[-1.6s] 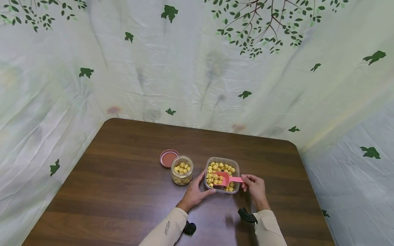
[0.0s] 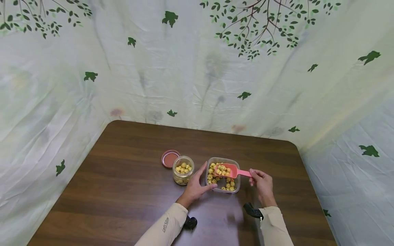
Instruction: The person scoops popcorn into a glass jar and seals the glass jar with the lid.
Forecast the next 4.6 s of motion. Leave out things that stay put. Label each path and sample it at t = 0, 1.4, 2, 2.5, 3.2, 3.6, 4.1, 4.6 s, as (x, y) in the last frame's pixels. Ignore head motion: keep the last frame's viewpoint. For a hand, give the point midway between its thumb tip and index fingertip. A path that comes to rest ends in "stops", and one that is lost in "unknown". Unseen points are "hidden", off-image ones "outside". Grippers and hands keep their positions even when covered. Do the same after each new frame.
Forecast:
pink plastic scoop: (234, 172) (226, 156) (216, 155) (211, 156) (205, 159) (202, 160) (197, 159) (197, 159)
left hand: (206, 173) (193, 150) (177, 154) (173, 160) (175, 168) stops
right hand: (244, 170) (237, 154) (228, 151) (223, 152) (216, 154) (213, 153) (206, 152) (206, 152)

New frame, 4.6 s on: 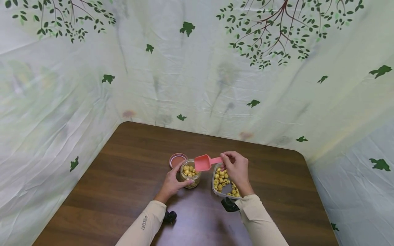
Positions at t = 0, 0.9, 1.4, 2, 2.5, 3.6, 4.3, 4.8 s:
pink plastic scoop: (207, 162) (209, 162) (214, 161) (226, 160) (237, 161) (245, 167) (241, 171) (238, 172)
left hand: (184, 170) (183, 170) (185, 167) (191, 161) (204, 161) (217, 173) (213, 182) (212, 183)
right hand: (215, 155) (221, 157) (227, 157) (238, 156) (249, 157) (255, 163) (249, 166) (244, 167)

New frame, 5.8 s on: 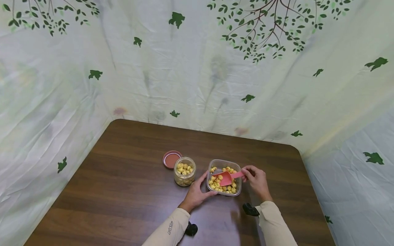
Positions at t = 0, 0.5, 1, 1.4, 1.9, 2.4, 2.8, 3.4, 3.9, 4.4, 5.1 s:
right hand: (236, 170) (236, 174) (237, 175) (236, 177) (235, 178) (235, 178) stops

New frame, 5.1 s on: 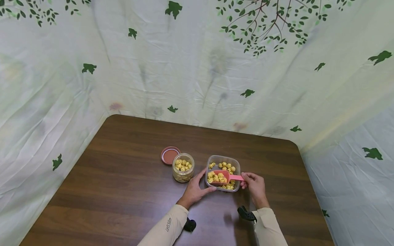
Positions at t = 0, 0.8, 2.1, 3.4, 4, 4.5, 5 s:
pink plastic scoop: (227, 177) (230, 177) (234, 173) (232, 156) (223, 153) (213, 154) (208, 154)
right hand: (236, 174) (239, 175) (243, 172) (243, 156) (234, 151) (225, 150) (219, 150)

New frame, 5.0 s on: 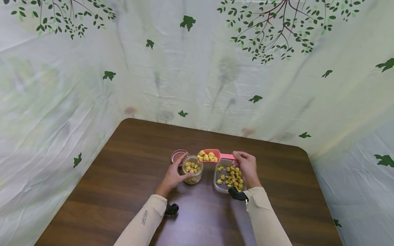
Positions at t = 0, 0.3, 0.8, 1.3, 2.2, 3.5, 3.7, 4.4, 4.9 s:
pink plastic scoop: (217, 156) (213, 157) (212, 158) (209, 158) (210, 157) (217, 157) (221, 157) (232, 160) (236, 167)
right hand: (227, 153) (224, 153) (223, 153) (220, 152) (220, 151) (230, 153) (234, 154) (245, 159) (249, 166)

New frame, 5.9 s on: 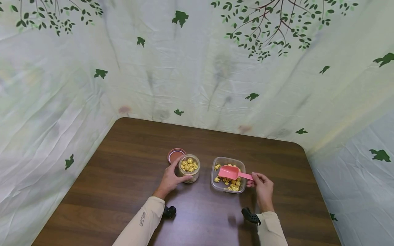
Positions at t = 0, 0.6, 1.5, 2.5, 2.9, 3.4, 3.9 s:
pink plastic scoop: (235, 174) (234, 173) (229, 186) stops
right hand: (246, 172) (244, 174) (245, 181) (239, 163) (224, 160) (204, 165) (191, 170)

